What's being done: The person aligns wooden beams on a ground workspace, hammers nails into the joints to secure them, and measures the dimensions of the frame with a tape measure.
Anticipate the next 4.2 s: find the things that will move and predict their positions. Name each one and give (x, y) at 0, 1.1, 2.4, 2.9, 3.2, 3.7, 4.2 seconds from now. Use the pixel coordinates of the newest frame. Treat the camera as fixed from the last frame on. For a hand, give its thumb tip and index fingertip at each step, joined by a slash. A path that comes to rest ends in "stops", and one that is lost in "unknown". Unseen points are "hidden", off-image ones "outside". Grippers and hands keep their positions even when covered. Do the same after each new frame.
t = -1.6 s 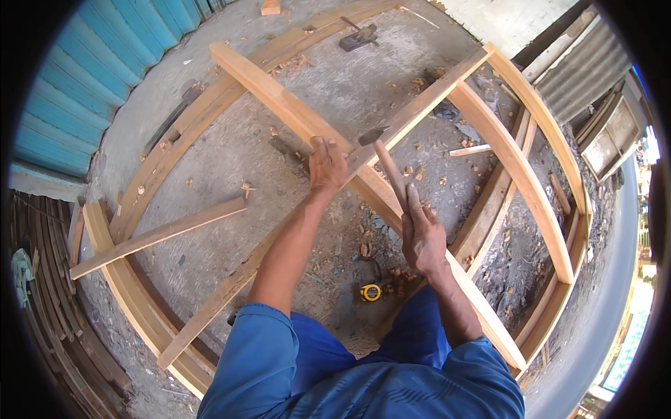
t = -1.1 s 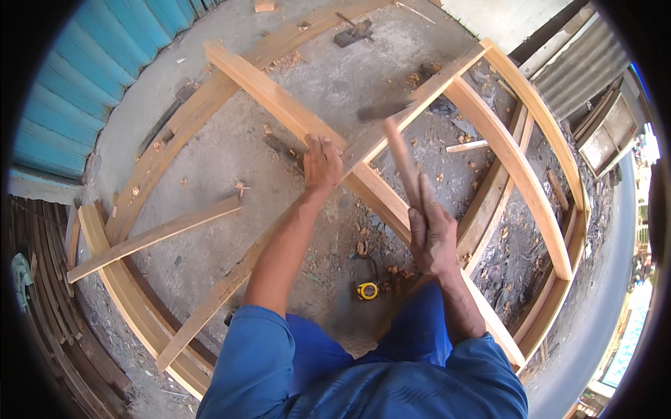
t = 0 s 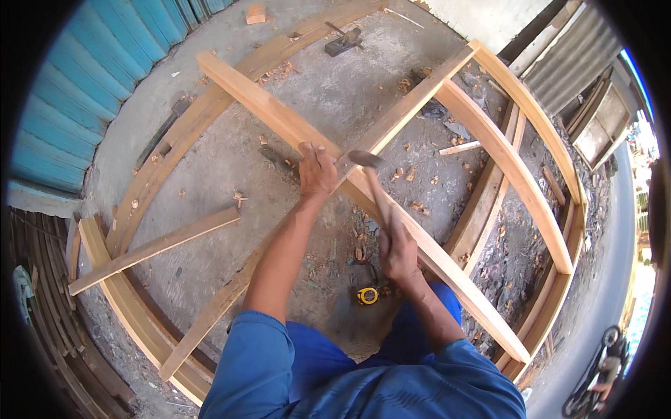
hammer with wooden handle: (377, 193) (395, 172) (341, 274) (348, 274) (347, 271) (350, 272) (344, 275)
left hand: (320, 147)/(312, 149) (318, 146)/(311, 146) (270, 258)/(250, 241) (251, 346)/(246, 341) (249, 328)/(242, 323) (253, 325)/(245, 322) (248, 338)/(248, 335)
right hand: (384, 234)/(393, 205) (399, 221)/(410, 188) (356, 301)/(364, 289) (358, 303)/(366, 292) (359, 303)/(366, 290) (359, 304)/(366, 293) (353, 303)/(361, 295)

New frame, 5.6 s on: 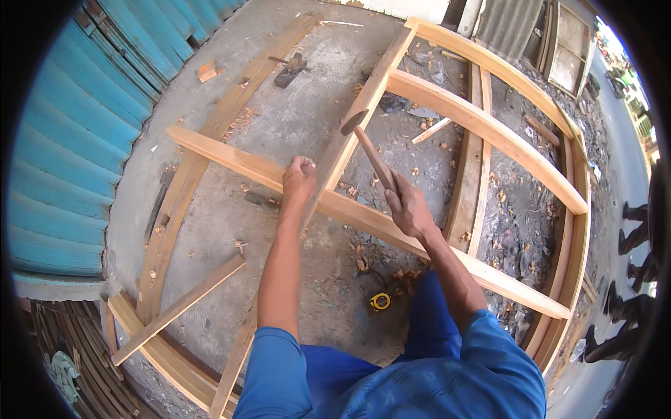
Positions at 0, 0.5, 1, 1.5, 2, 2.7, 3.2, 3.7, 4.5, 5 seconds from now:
hammer with wooden handle: (374, 157) (407, 180) (373, 124) (367, 116) (378, 128) (395, 159) (395, 184) (396, 186) (407, 187) (362, 168)
small metal nail: (310, 166) (329, 161) (327, 160) (323, 159) (324, 160) (313, 153) (316, 155) (325, 177) (313, 173) (318, 162)
left hand: (311, 164)/(307, 163) (329, 164)/(323, 160) (326, 161)/(322, 157) (325, 161)/(320, 158) (324, 161)/(318, 158) (313, 152)/(310, 153) (319, 153)/(317, 152) (324, 174)/(321, 172) (312, 172)/(310, 173) (318, 161)/(318, 162)
right hand: (390, 193)/(392, 173) (403, 217)/(408, 203) (358, 156)/(366, 157) (352, 141)/(362, 138) (365, 148)/(377, 140) (386, 178)/(386, 179) (366, 209)/(377, 194) (368, 209)/(377, 197) (397, 207)/(404, 205) (376, 205)/(384, 177)

